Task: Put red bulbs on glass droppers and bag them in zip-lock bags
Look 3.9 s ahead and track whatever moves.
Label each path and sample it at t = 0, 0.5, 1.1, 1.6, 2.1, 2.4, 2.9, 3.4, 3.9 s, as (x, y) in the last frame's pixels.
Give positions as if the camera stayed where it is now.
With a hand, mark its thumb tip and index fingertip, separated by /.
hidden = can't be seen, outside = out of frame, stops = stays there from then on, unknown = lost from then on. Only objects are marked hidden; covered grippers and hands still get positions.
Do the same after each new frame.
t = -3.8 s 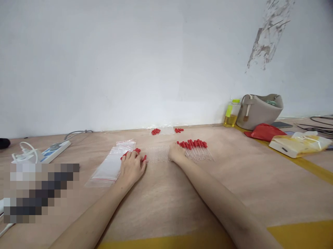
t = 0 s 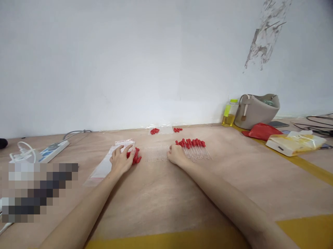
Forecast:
red rubber bulb: hidden hidden (150, 159) (150, 159) (154, 160) (158, 164) (164, 165) (163, 166) (165, 172)
glass dropper tube: hidden hidden hidden (186, 154) (186, 158) (185, 159) (173, 165) (172, 165) (172, 171)
clear zip-lock bag: (104, 168) (109, 167) stops
left hand: (135, 150)/(133, 146) (144, 151)/(144, 151) (152, 150)/(151, 148) (153, 159)/(150, 155) (150, 160)/(149, 161) (157, 166)/(158, 165) (165, 167)/(169, 166) (165, 168)/(169, 165) (167, 172)/(170, 174)

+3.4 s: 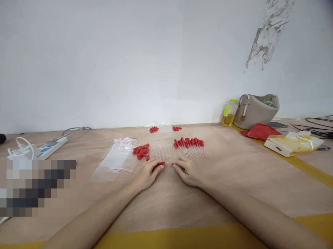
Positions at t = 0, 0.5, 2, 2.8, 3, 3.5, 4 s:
red rubber bulb: (161, 163) (163, 169) (192, 139) hidden hidden hidden hidden
glass dropper tube: (170, 163) (170, 169) (197, 148) hidden hidden hidden hidden
red rubber bulb: (148, 158) (148, 158) (151, 167) (156, 168) (156, 166) (162, 164) (161, 164)
glass dropper tube: hidden hidden hidden hidden hidden (180, 153) (169, 163)
left hand: (163, 166)/(167, 163) (165, 170)/(167, 172) (156, 167)/(158, 168) (159, 168)/(160, 168) (158, 166)/(159, 166) (161, 165)/(165, 164) (162, 165)/(164, 167)
right hand: (175, 166)/(169, 165) (176, 169)/(169, 169) (196, 145)/(195, 148) (174, 149)/(176, 147) (173, 149)/(174, 147) (181, 152)/(176, 149) (176, 164)/(173, 166)

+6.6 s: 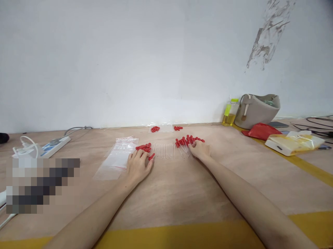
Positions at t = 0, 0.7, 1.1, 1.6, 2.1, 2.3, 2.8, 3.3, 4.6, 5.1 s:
red rubber bulb: (152, 157) (157, 164) (157, 164) (157, 163) (157, 159) (157, 161) (163, 165) (164, 163) (168, 166) (183, 142)
glass dropper tube: hidden hidden hidden hidden hidden hidden (177, 161) (174, 164) (177, 166) (188, 148)
left hand: (152, 159)/(150, 158) (159, 164)/(157, 165) (159, 164)/(157, 165) (159, 164)/(157, 165) (157, 160)/(160, 159) (159, 162)/(160, 161) (166, 166)/(166, 164) (167, 166)/(168, 164) (168, 168)/(168, 167) (165, 169)/(164, 171)
right hand: (190, 144)/(193, 147) (190, 142)/(191, 142) (190, 143)/(190, 144) (186, 143)/(186, 145) (179, 152)/(180, 153) (180, 151)/(181, 151) (186, 162)/(181, 162) (183, 166)/(179, 167) (185, 167)/(182, 169) (187, 144)/(189, 150)

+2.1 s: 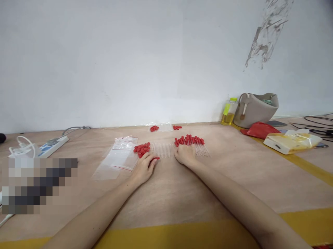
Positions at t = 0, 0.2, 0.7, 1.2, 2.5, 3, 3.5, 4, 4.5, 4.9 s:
red rubber bulb: (156, 158) (156, 160) (162, 164) (163, 162) (167, 166) (182, 141) (180, 141) hidden hidden hidden
glass dropper tube: hidden hidden (176, 160) (173, 163) (176, 165) (187, 147) (184, 149) hidden hidden hidden
left hand: (156, 159)/(159, 159) (158, 161)/(159, 160) (164, 165)/(165, 163) (166, 165)/(167, 163) (167, 167)/(167, 166) (164, 168)/(163, 170) (163, 168)/(163, 170) (159, 163)/(158, 165) (144, 151)/(142, 151) (149, 155)/(147, 154)
right hand: (178, 151)/(179, 153) (179, 150)/(181, 150) (185, 161)/(180, 161) (182, 165)/(178, 166) (184, 166)/(181, 168) (186, 144)/(188, 149) (181, 144)/(185, 147) (173, 150)/(175, 149) (172, 149)/(174, 148) (188, 155)/(188, 156)

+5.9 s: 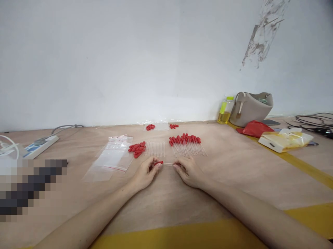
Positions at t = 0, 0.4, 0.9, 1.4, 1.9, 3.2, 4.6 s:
red rubber bulb: (159, 163) (159, 163) (159, 164) (160, 168) (158, 168) (174, 140) hidden
glass dropper tube: (169, 164) (168, 164) (168, 165) (169, 167) (167, 168) (178, 147) hidden
left hand: (161, 164)/(161, 165) (161, 164)/(161, 165) (161, 166)/(162, 167) (165, 170)/(165, 173) (164, 170)/(164, 172) (137, 157)/(136, 155) (135, 161)/(129, 157)
right hand: (175, 166)/(174, 168) (175, 165)/(173, 168) (173, 167)/(172, 170) (174, 166)/(175, 171) (171, 168)/(172, 173) (176, 143)/(180, 147) (174, 147)/(174, 149)

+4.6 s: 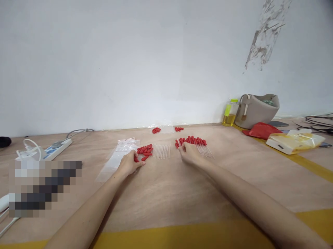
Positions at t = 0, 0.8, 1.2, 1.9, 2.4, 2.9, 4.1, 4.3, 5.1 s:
red rubber bulb: (136, 159) (171, 162) (170, 163) (171, 170) (172, 171) (182, 150) hidden hidden hidden
glass dropper tube: (181, 146) (179, 162) (179, 164) (180, 169) (181, 170) (191, 157) hidden hidden hidden
red rubber bulb: (145, 158) (145, 158) (145, 158) (145, 158) (145, 158) hidden (156, 163) (156, 163) (169, 164)
glass dropper tube: hidden (174, 151) (174, 151) (174, 151) (174, 151) (174, 151) hidden hidden (177, 164)
left hand: (144, 162)/(138, 159) (173, 161)/(173, 163) (175, 165)/(175, 166) (177, 172)/(176, 175) (177, 172)/(178, 176) (163, 165)/(163, 160) (158, 164)/(161, 163) (158, 163)/(160, 164) (170, 166)/(170, 166)
right hand: (181, 148)/(181, 151) (187, 166)/(183, 166) (185, 168)/(183, 169) (186, 168)/(182, 169) (184, 169)/(186, 174) (194, 159)/(191, 159) (174, 148)/(174, 148) (174, 148)/(173, 148) (182, 166)/(180, 167)

